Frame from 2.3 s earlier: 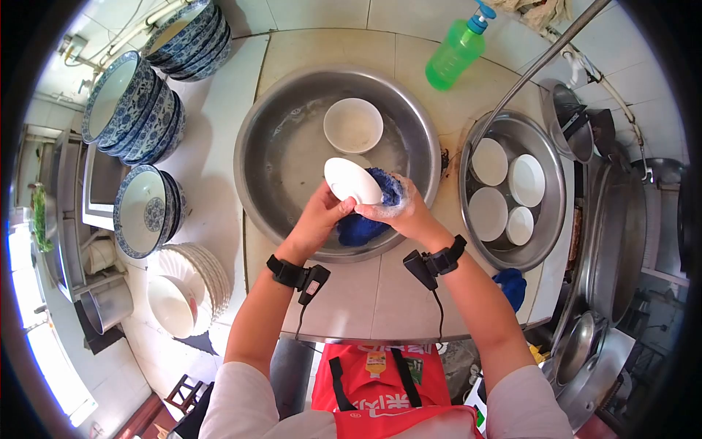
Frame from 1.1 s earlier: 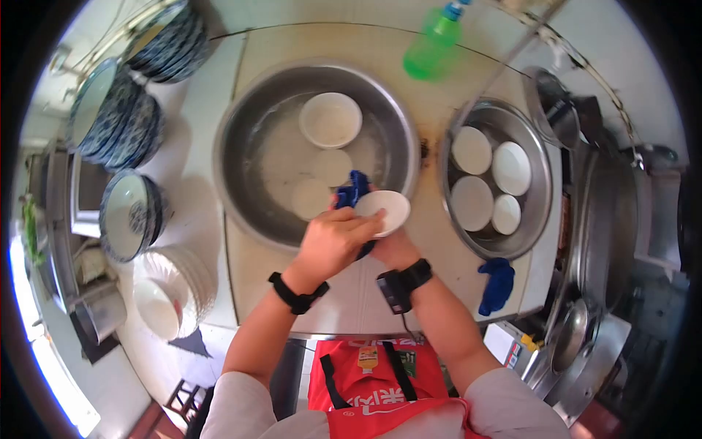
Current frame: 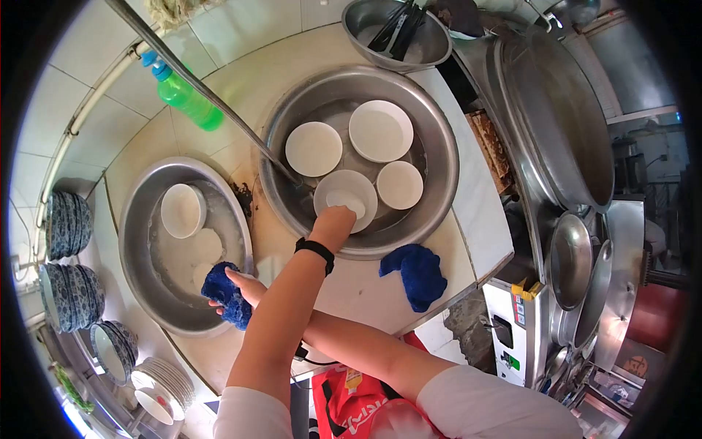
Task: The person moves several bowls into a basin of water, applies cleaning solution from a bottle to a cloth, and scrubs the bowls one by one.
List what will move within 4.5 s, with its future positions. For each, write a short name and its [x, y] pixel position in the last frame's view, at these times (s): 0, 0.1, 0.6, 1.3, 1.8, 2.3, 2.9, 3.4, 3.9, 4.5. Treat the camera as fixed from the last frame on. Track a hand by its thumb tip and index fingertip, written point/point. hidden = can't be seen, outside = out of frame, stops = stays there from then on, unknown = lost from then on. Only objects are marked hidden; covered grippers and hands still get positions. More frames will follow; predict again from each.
blue cloth: [226, 293] [227, 294] [225, 285] [222, 287] [221, 293] [156, 300] [181, 305] [199, 268] [188, 278] [182, 277]
small white dish: [204, 275] [204, 275] [204, 275] [204, 275] [204, 275] [193, 281] [196, 301] [200, 289] [201, 293] [221, 297]
left hand: [341, 222]/[344, 220] [342, 220]/[343, 218] [181, 268]/[172, 262] [200, 279]/[200, 275] [182, 283]/[179, 281] [184, 296]/[182, 288] [186, 313]/[182, 299] [189, 307]/[183, 294] [169, 290]/[185, 288] [185, 287]/[199, 287]
right hand: [228, 264]/[215, 282] [226, 266]/[214, 284] [224, 247]/[211, 266] [226, 253]/[211, 264] [218, 259]/[207, 266] [145, 262]/[142, 273] [188, 314]/[176, 286] [195, 272]/[206, 254] [187, 284]/[190, 261] [190, 285]/[186, 264]

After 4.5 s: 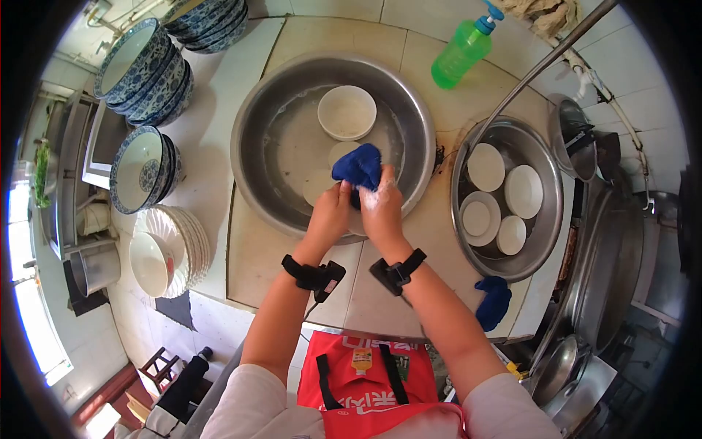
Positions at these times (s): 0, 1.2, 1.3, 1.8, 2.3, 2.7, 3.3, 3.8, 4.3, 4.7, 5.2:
blue cloth: [359, 168] [362, 168] [367, 164] [324, 166] [367, 190] [378, 184] [364, 181] [374, 174] [327, 202] [396, 172] [356, 190]
small white dish: [353, 214] [346, 195] [338, 193] [336, 204] [335, 168] [355, 195] [358, 220] [328, 206] [332, 226] [367, 176] [484, 208]
left hand: [343, 178]/[346, 189] [333, 189]/[346, 182] [329, 190]/[334, 178] [343, 206]/[336, 195] [319, 167]/[326, 157] [336, 194]/[339, 184] [373, 245]/[364, 190] [302, 195]/[321, 187] [309, 199]/[322, 203] [361, 184]/[355, 157] [490, 206]/[486, 202]
right hand: [360, 182]/[377, 162] [351, 191]/[354, 168] [360, 172]/[369, 159] [334, 175]/[346, 154] [360, 184]/[371, 173] [383, 186]/[362, 180] [358, 182]/[352, 182] [362, 176]/[374, 155] [342, 222]/[338, 192] [372, 196]/[389, 177] [358, 207]/[364, 187]

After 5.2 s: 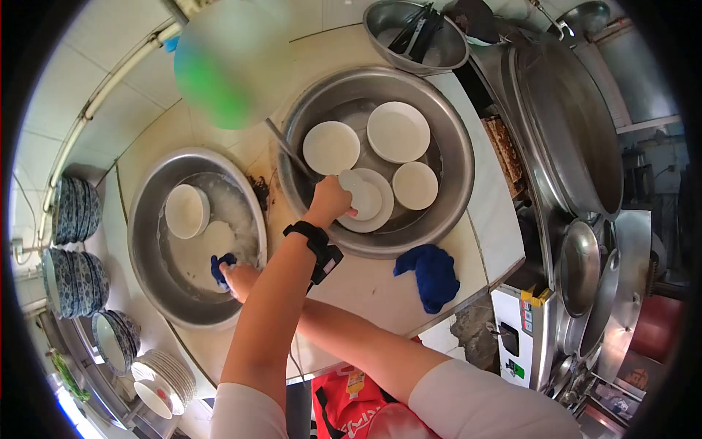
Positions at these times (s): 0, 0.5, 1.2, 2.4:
blue cloth: [223, 270] [222, 271] [235, 241] [182, 280]
small white dish: [352, 191] [379, 162] stops
small white dish: hidden hidden [222, 273] [190, 292]
left hand: [345, 191]/[344, 186] [364, 155]/[358, 160] [213, 267]/[204, 265] [189, 298]/[183, 271]
right hand: [235, 281]/[227, 263] [232, 288]/[223, 267] [227, 249]/[240, 224] [174, 267]/[180, 252]

